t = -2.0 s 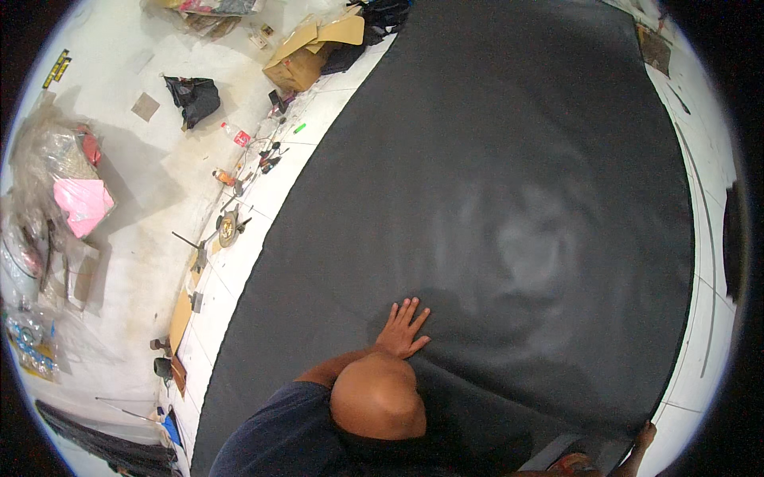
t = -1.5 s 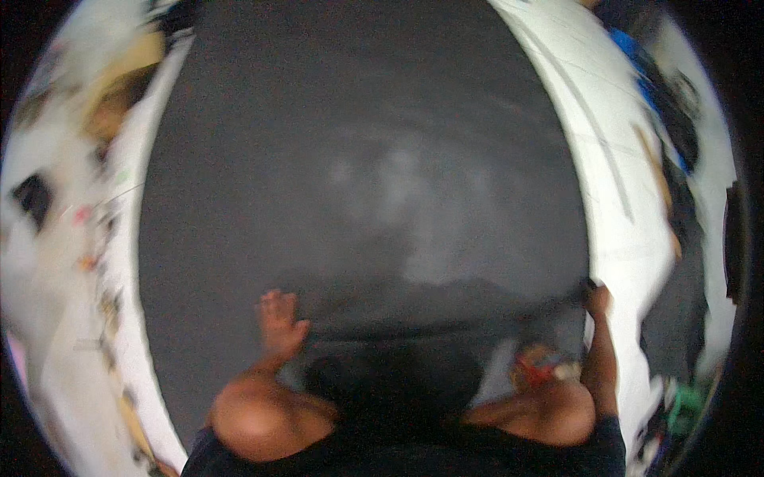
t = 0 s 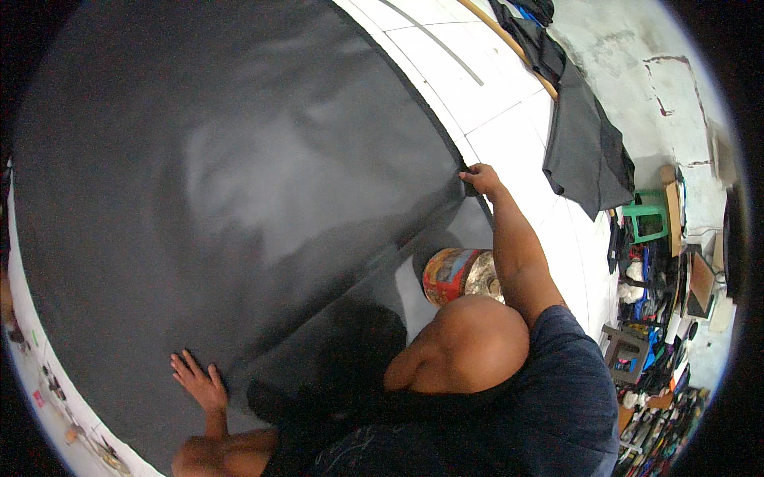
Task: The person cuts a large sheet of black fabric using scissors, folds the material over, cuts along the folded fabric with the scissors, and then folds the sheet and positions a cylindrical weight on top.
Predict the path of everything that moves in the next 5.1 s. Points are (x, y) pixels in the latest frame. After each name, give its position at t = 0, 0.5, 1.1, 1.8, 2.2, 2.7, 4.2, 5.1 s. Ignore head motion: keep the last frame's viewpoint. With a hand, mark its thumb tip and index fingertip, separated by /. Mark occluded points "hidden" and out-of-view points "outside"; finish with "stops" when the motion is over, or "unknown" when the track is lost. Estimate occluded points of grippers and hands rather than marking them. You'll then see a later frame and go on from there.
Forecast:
large black fabric sheet: (227, 185) (241, 246) (138, 74) stops
red cylindrical can weight: (460, 275) (460, 275) (460, 275) (271, 289) (256, 307) stops
left hand: (208, 365)/(183, 352) (216, 363)/(189, 349) (223, 357)/(193, 344) (226, 357)/(195, 343) (229, 361)/(198, 345) (344, 470)/(321, 436) outside outside
right hand: (458, 175)/(466, 174) (474, 171)/(484, 158) (488, 308)/(504, 292) (297, 307)/(301, 280) (269, 330)/(264, 305) (529, 436)/(524, 391) (598, 40)/(598, 51) unknown

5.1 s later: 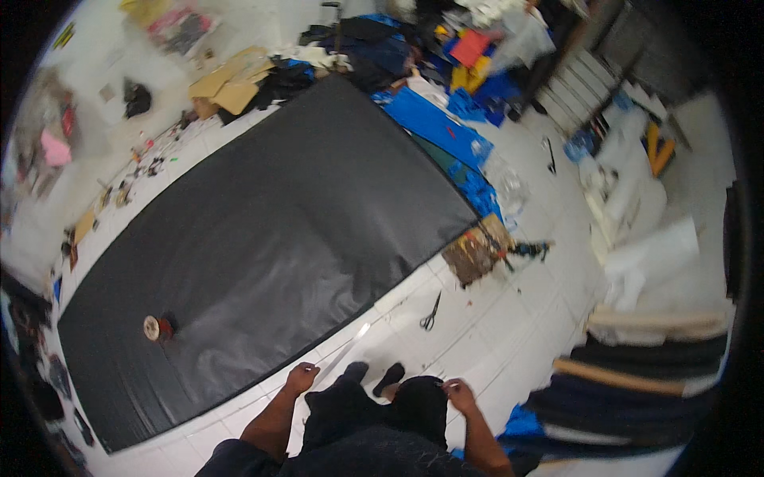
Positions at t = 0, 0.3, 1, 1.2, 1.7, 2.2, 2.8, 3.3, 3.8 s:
large black fabric sheet: (275, 250) (275, 250) (338, 241) (335, 243) (309, 274) (296, 267) (277, 253) (256, 271) (281, 266)
left hand: (318, 370)/(311, 369) (345, 352)/(338, 353) (320, 330)/(306, 331) unknown
right hand: (445, 387)/(447, 386) (433, 341)/(437, 340) (436, 238)/(437, 246) (417, 241)/(418, 249) (438, 231)/(435, 233) (419, 255)/(424, 256) (380, 280)/(383, 267) (395, 278)/(395, 269) (430, 327)/(432, 322)

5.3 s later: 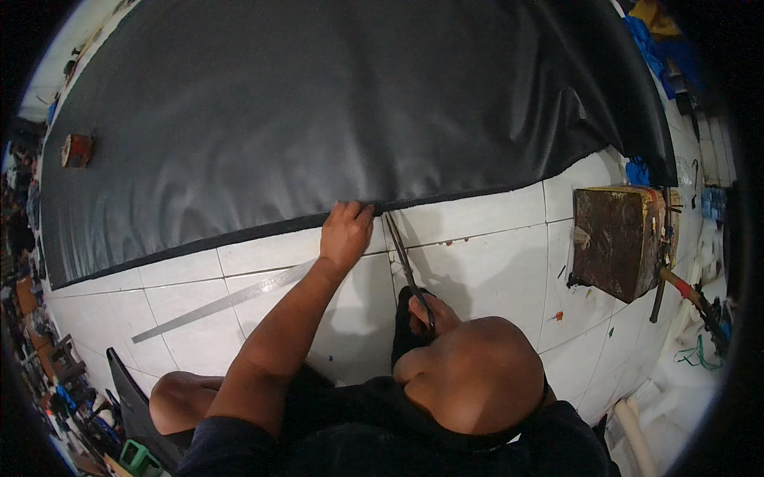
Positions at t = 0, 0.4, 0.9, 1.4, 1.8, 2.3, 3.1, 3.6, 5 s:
large black fabric sheet: (334, 107) (331, 101) (326, 106) (331, 95) (326, 90) (330, 75) (322, 60) (317, 49) (302, 58)
large black-handled scissors: (407, 270) (388, 259) (385, 255) (382, 236) (377, 214) (380, 180) (358, 102) (351, 56) (339, 14)
left hand: (369, 222)/(370, 210) (368, 223)/(369, 208) (368, 226)/(372, 207) (367, 242)/(371, 209) (364, 242)/(365, 211) (362, 245)/(367, 215) (365, 250)/(369, 215) (399, 251)/(386, 212) (394, 253)/(390, 215)
right hand: (411, 298)/(410, 312) (380, 277)/(389, 292) (379, 274)/(390, 288) (375, 256)/(384, 268) (368, 245)/(381, 258) (368, 207)/(379, 228) (353, 130)/(366, 155) (360, 96)/(364, 126) (336, 25)/(346, 47)

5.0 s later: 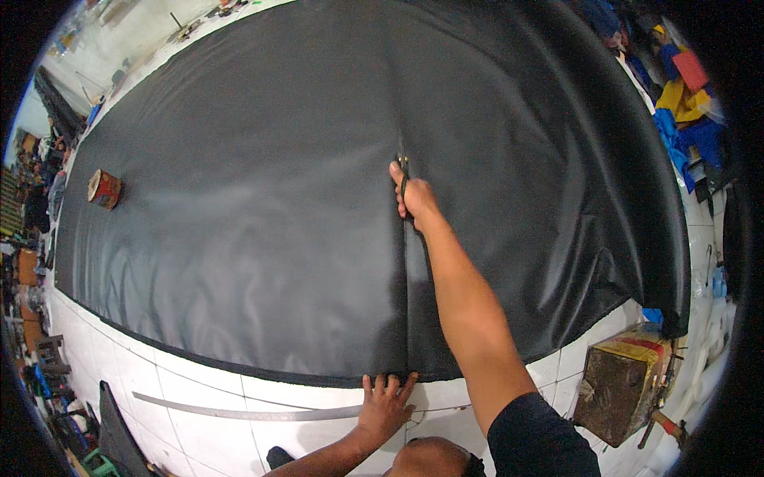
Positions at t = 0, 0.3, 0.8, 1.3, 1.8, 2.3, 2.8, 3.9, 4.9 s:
large black fabric sheet: (352, 191) (356, 190) (360, 171) (376, 171) (368, 183) (367, 178) (370, 164) (373, 130) (366, 126)
large black-handled scissors: (402, 171) (401, 140) (393, 133) (402, 117) (395, 102) (385, 46) (386, 37) (382, 37) outside
left hand: (414, 407)/(416, 375) (415, 408)/(417, 375) (403, 215)/(375, 181) (407, 225)/(382, 192) (408, 239)/(382, 208) (409, 244)/(382, 211) (397, 201)/(373, 182) (359, 80)/(346, 70) (361, 84)/(348, 74)
right hand: (394, 166)/(399, 192) (390, 139)/(397, 164) (387, 143)/(391, 166) (396, 155)/(397, 177) (394, 141)/(398, 163) (383, 79)/(389, 101) (379, 65)/(385, 89) (382, 71)/(388, 85) (376, 22)/(381, 37)

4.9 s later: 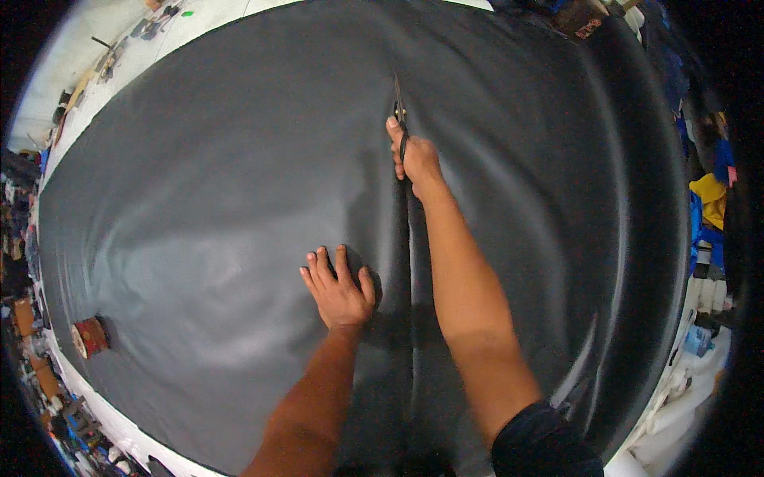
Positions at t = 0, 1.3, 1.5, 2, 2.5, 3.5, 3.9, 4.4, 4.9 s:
large black fabric sheet: (358, 221) (527, 269) (527, 269) (527, 269) (527, 269) (527, 269) (518, 299) (537, 273) (597, 341)
large black-handled scissors: (400, 119) (391, 5) (470, 179) (492, 383) (506, 426) outside outside stops
left hand: (361, 270)/(339, 249) (370, 284)/(347, 260) (364, 279)/(341, 256) (369, 261)/(337, 236) (400, 463)/(403, 455) outside outside outside outside
right hand: (387, 121)/(394, 152) (389, 26)/(392, 49) (466, 225)/(471, 226) (469, 393)/(494, 392) (473, 404)/(497, 395) outside outside/(439, 471) (520, 471)/(517, 462) unknown

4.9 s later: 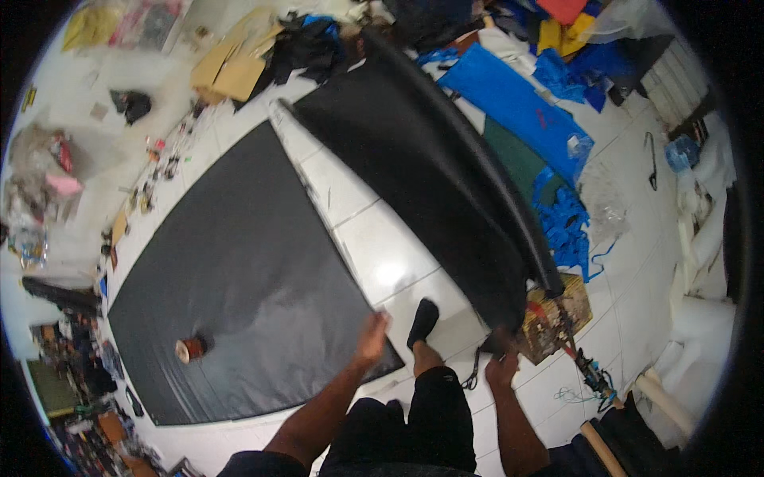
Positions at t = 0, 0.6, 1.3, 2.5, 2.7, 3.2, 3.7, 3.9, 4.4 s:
large black fabric sheet: (424, 191) (416, 178) (367, 209) (255, 277) (240, 292) (214, 313) (216, 319) (227, 314) (265, 297)
left hand: (380, 320)/(376, 313) (368, 251)/(365, 246) (192, 170)/(203, 168) (121, 276)/(123, 271) (116, 287)/(118, 281) (100, 312)/(102, 303) (104, 322)/(107, 315) (123, 319)/(126, 316) (166, 309)/(165, 307)
right hand: (489, 349)/(497, 330) (364, 330)/(405, 287) (262, 420)/(266, 406) (167, 401)/(173, 400) (159, 406)/(164, 407) (151, 418)/(155, 415) (150, 415)/(153, 413) (168, 414)/(171, 412) (211, 398)/(213, 396)

